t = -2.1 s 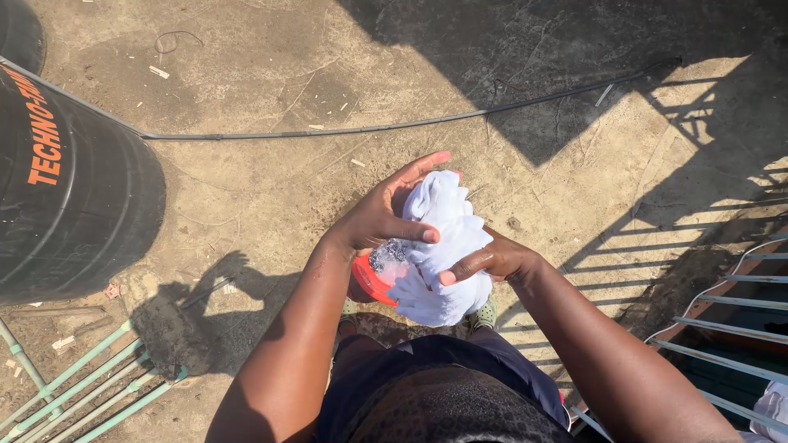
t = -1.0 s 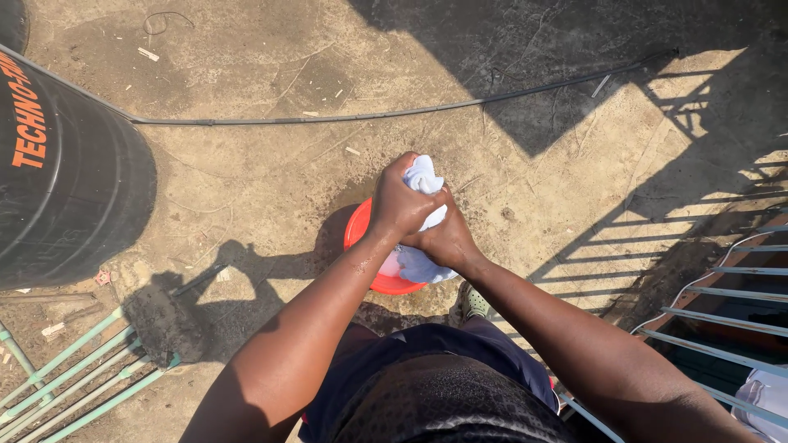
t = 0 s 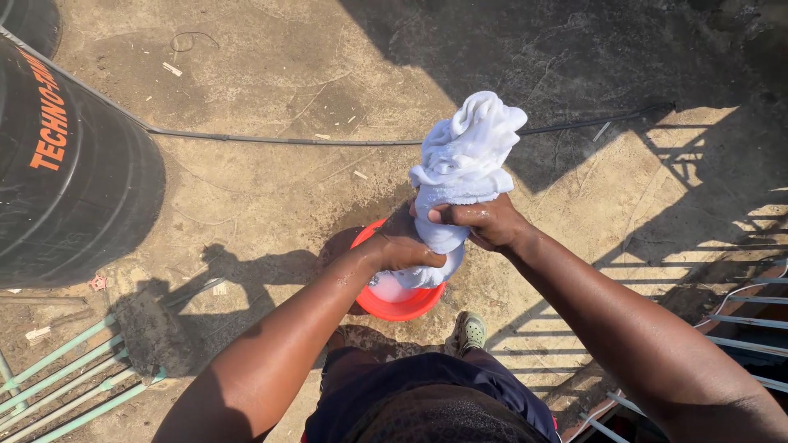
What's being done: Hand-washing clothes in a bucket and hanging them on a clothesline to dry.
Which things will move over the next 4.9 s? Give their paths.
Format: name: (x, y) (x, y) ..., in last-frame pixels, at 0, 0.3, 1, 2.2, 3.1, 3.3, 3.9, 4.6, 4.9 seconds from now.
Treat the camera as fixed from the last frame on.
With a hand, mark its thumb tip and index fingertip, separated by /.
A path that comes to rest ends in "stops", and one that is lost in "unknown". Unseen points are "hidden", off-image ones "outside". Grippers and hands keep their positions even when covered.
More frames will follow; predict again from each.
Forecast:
white towel: (456, 185) (454, 199) (416, 141) (425, 155) (431, 169) (434, 175) (443, 164) (409, 194) (422, 185)
left hand: (446, 256)/(441, 205) (443, 274)/(454, 247) (462, 248)/(471, 203) (438, 279)/(399, 220) (433, 265)/(444, 222) (441, 271)/(449, 228) (479, 228)/(485, 186) (444, 224)/(408, 207) (441, 236)/(400, 194)
right hand: (436, 216)/(422, 182) (440, 226)/(426, 185) (464, 295)/(417, 244) (420, 245)/(432, 208) (430, 236)/(410, 180) (437, 225)/(410, 184) (463, 276)/(428, 239) (404, 261)/(413, 240) (406, 246)/(410, 216)

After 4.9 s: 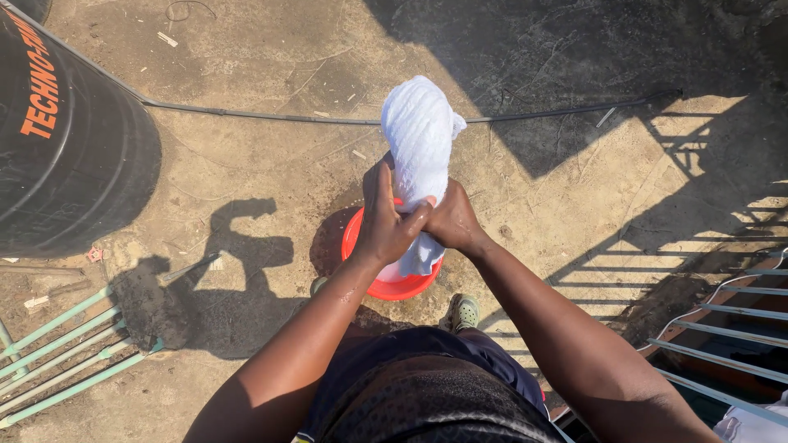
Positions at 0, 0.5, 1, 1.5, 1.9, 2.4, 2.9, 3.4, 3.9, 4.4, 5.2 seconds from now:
white towel: (419, 154) (456, 127) (449, 126) (443, 153) (437, 148) (417, 148) (418, 155) (438, 141) (429, 141) (434, 169) (413, 157)
left hand: (436, 206)/(396, 164) (426, 187)/(408, 162) (433, 227)/(439, 168) (437, 230)/(471, 176) (458, 200)/(472, 162) (450, 195)/(428, 172) (441, 196)/(404, 157) (429, 199)/(384, 157) (413, 217)/(424, 170) (437, 235)/(469, 176) (449, 194)/(418, 180)
right hand: (400, 216)/(406, 186) (401, 183)/(407, 143) (420, 198)/(405, 142) (486, 179)/(413, 166) (445, 261)/(409, 219) (403, 233)/(417, 212) (403, 241)/(414, 196) (385, 211)/(390, 162) (407, 193)/(407, 142) (494, 201)/(434, 203) (415, 250)/(420, 211)

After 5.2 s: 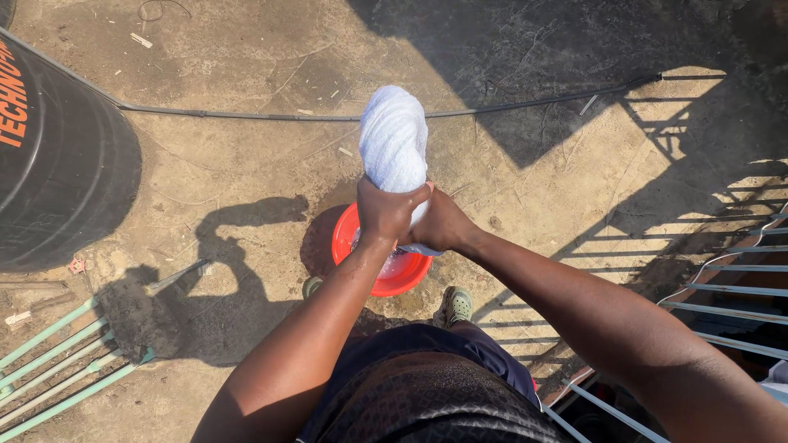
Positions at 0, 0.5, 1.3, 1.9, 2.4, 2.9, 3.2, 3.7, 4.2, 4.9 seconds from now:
white towel: (395, 150) (386, 170) (431, 156) (389, 167) (405, 156) (244, 215) (45, 267) outside outside outside
left hand: (433, 186)/(402, 173) (413, 191)/(386, 171) (452, 201)/(426, 158) (407, 202)/(369, 174) (414, 236)/(384, 158) (260, 266)/(236, 221) (168, 288)/(163, 261) outside outside outside
right hand: (402, 243)/(405, 205) (416, 247)/(407, 202) (414, 263)/(403, 238) (377, 254)/(412, 193) (421, 178)/(423, 120) (201, 198)/(189, 146) outside outside outside outside

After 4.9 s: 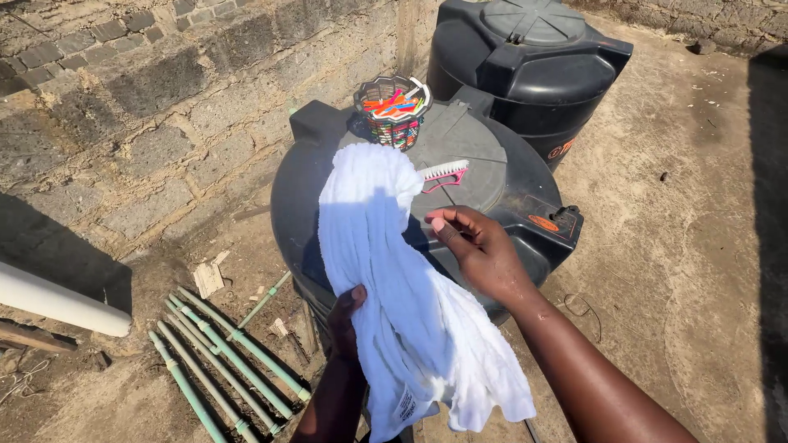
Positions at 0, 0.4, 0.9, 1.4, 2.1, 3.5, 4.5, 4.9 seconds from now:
white towel: (396, 289) (371, 205) (369, 201) (372, 192) (369, 185) (357, 193) outside hidden
bunch of orange clothespins: hidden hidden hidden hidden hidden (412, 79) outside outside
left hand: (364, 299)/(382, 270) (338, 202)/(362, 195) (329, 204)/(343, 198) (345, 213)/(337, 198) (343, 206)/(337, 190) (319, 194)/(330, 185) outside unknown
right hand: (437, 228)/(428, 222) (408, 115)/(409, 112) (402, 122)/(387, 118) (399, 123)/(392, 117) (384, 126)/(382, 116) (396, 71)/(386, 89) outside unknown

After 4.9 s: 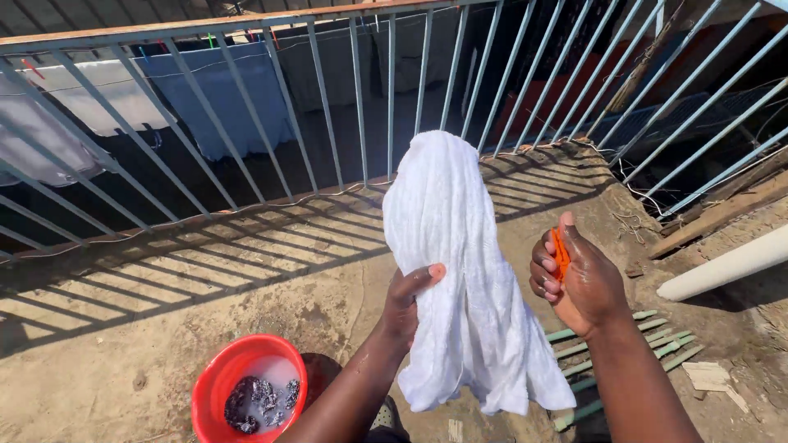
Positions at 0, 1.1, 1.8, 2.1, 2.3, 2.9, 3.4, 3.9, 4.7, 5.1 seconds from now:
white towel: (458, 271) (129, 109) outside outside outside outside outside outside outside outside
bunch of orange clothespins: (559, 252) (172, 78) outside outside outside outside outside outside outside outside
left hand: (436, 273)/(457, 246) (135, 116)/(127, 121) outside outside outside outside outside outside outside outside
right hand: (576, 217)/(550, 248) (148, 98)/(146, 91) outside outside outside outside outside outside outside outside

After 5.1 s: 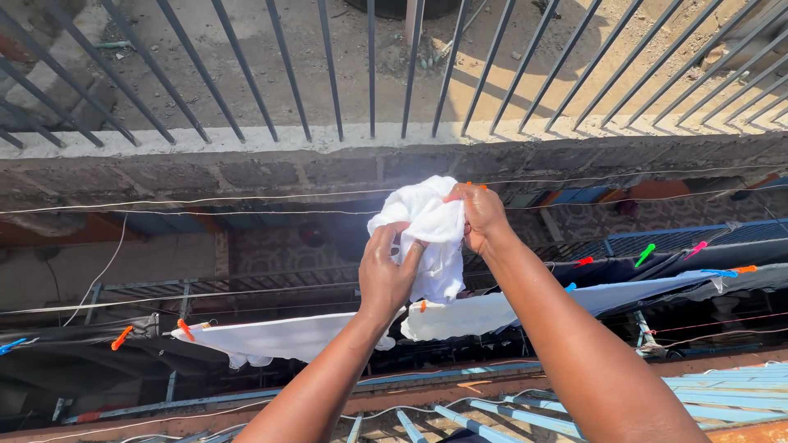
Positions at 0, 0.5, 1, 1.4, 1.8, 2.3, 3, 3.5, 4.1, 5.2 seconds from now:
white towel: (425, 234) (397, 236) (396, 258) (383, 229) (364, 193) (397, 162) (367, 211) (382, 191) (442, 178) (463, 207)
bunch of orange clothespins: (470, 186) (426, 183) (425, 192) (424, 198) (438, 196) (431, 196) (419, 197) hidden hidden hidden
left hand: (424, 243)/(407, 227) (364, 173)/(379, 173) (404, 209)/(398, 208) (351, 147)/(350, 143) (300, 84)/(300, 72) (358, 49)/(368, 39) (328, 137)/(329, 122) (366, 126)/(369, 99) (373, 280)/(371, 270) (427, 284)/(430, 279)
right hand: (450, 194)/(444, 194) (407, 186)/(412, 194) (404, 203)/(414, 215) (402, 210)/(398, 207) (428, 219)/(424, 207) (389, 239)/(394, 211) (394, 199)/(387, 195) (385, 213)/(385, 182) (488, 139)/(468, 142) (495, 171)/(494, 156)

